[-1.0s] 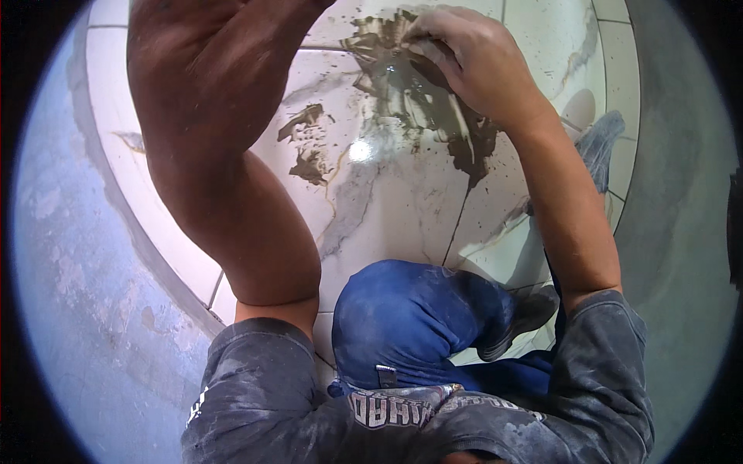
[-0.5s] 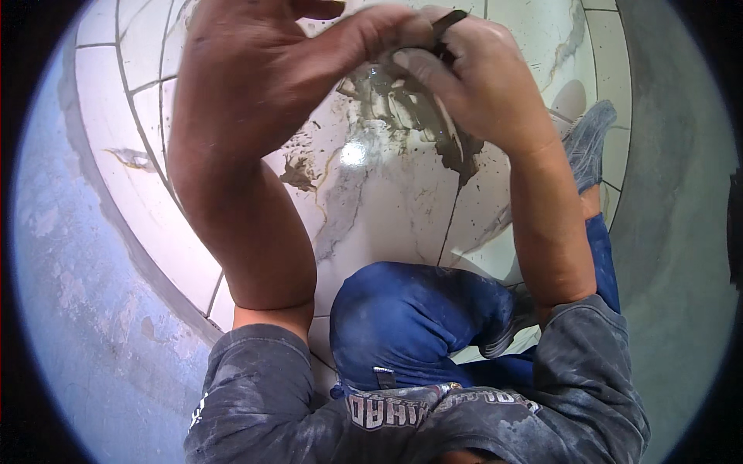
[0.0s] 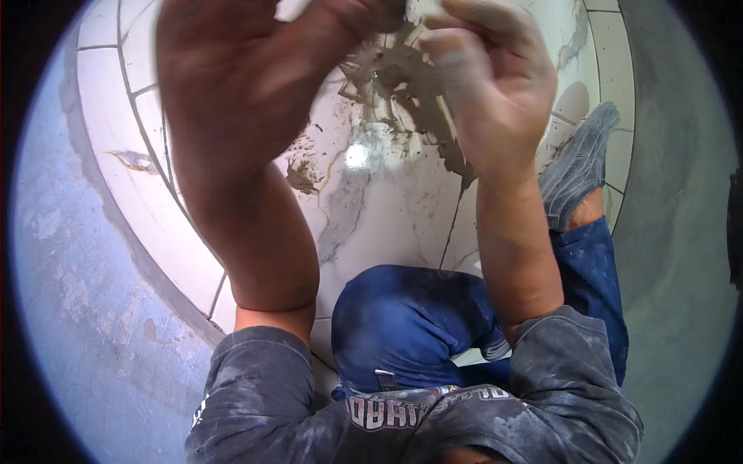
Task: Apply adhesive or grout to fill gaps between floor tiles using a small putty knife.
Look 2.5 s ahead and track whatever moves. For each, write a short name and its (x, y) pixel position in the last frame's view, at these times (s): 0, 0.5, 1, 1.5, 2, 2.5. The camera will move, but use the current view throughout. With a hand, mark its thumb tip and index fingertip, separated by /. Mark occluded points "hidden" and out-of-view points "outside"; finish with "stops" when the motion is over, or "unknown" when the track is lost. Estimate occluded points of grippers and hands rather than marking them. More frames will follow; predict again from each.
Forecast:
small dark putty knife: (389, 15) outside (352, 2) (367, 19) (381, 28) (374, 29)
right hand: (435, 35)/(423, 34) (432, 101)/(422, 121) (459, 92)/(449, 120) (477, 72)/(460, 88) (458, 88)/(444, 113) (445, 87)/(433, 101)

